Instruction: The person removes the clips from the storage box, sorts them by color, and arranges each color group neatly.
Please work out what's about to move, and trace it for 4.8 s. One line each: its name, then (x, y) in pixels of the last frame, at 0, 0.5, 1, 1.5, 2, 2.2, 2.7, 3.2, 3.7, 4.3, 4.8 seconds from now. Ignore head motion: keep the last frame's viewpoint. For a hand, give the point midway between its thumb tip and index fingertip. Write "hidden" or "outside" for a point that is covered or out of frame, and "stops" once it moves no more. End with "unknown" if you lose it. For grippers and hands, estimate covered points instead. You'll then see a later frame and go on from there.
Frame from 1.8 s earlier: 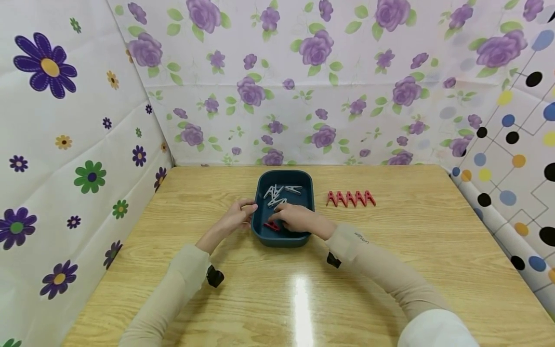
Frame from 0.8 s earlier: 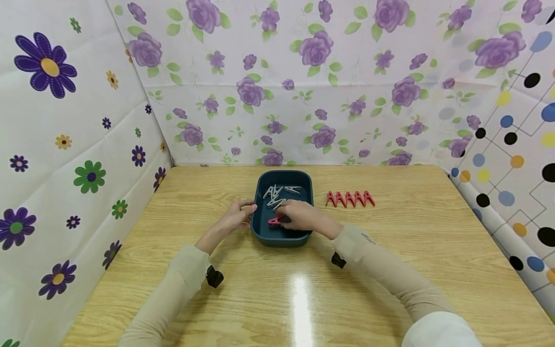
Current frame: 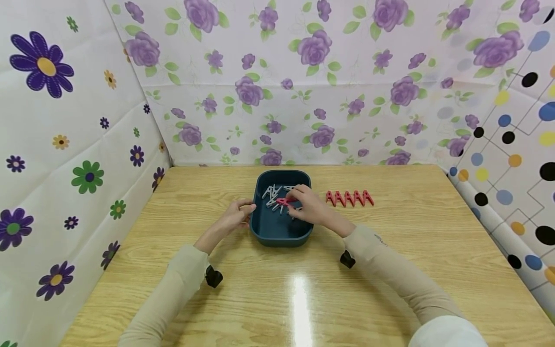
red clothespin: (284, 201) (295, 193) (311, 189) (327, 187) (342, 190) (347, 190) (360, 188) (366, 191) (371, 192) (373, 193) (374, 197)
right hand: (285, 203) (296, 196) (310, 190) (325, 188) (338, 193) (341, 193) (354, 193) (359, 197) (365, 197) (368, 197) (370, 198)

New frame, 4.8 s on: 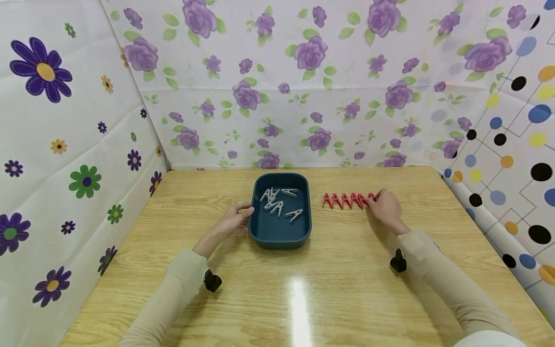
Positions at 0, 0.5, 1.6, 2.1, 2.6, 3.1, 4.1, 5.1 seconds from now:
right hand: (367, 200) (366, 202) (372, 206) (368, 203) (355, 192) (344, 190) (325, 188) (297, 191)

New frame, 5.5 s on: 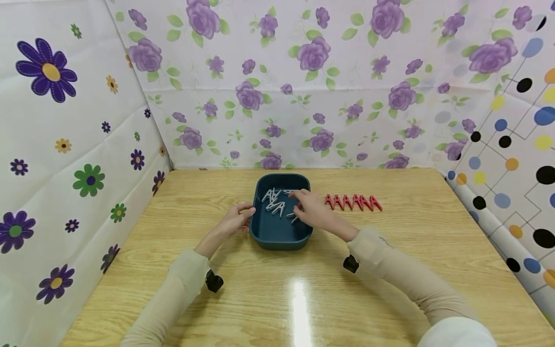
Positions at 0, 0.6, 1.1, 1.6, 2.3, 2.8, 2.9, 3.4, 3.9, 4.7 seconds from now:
white clothespin: (294, 216) hidden hidden hidden (286, 220) (282, 211) (282, 208) (287, 197) (300, 189) (323, 193)
right hand: (288, 202) (283, 213) (285, 217) (285, 222) (289, 222) (281, 212) (281, 210) (285, 200) (297, 192) (318, 196)

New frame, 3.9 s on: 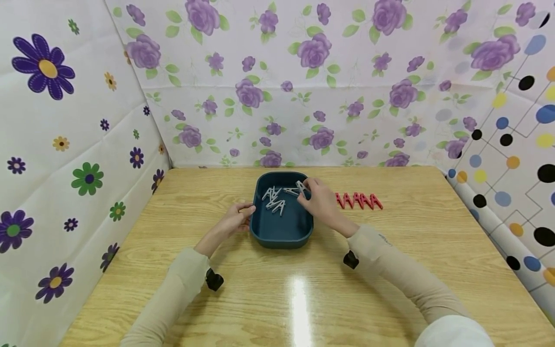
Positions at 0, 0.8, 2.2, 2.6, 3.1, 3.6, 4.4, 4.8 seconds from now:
white clothespin: (301, 187) (323, 191) (329, 209) (326, 214) (327, 215) (327, 215) hidden hidden
right hand: (298, 190) (318, 195) (325, 214) (327, 209) (323, 197) (319, 193) (304, 192) (297, 193)

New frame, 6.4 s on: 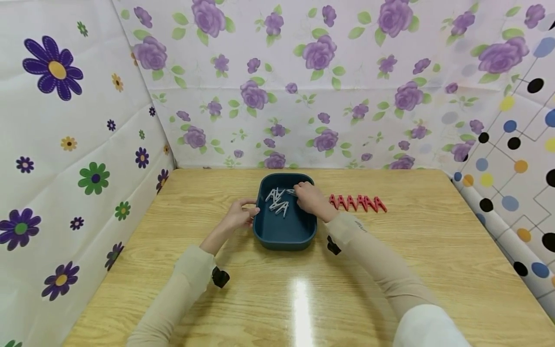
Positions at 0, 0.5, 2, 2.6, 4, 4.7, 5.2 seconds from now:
white clothespin: (292, 192) (293, 195) (293, 186) (301, 186) (327, 193) (331, 197) (333, 198)
right hand: (293, 193) (293, 198) (291, 189) (299, 190) (323, 194) (326, 199) (328, 201)

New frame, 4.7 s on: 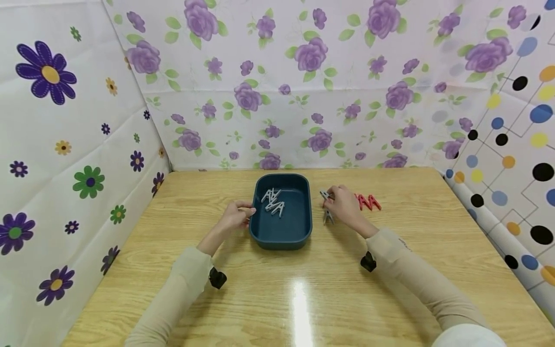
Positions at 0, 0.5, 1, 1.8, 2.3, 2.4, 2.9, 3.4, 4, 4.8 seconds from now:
white clothespin: (325, 196) (327, 197) (329, 199) (335, 205) (337, 209) (337, 208) (337, 210) (337, 211) (336, 214) hidden
right hand: (321, 198) (323, 200) (324, 202) (332, 212) (333, 214) (333, 214) (334, 215) (333, 216) (336, 215) (333, 208)

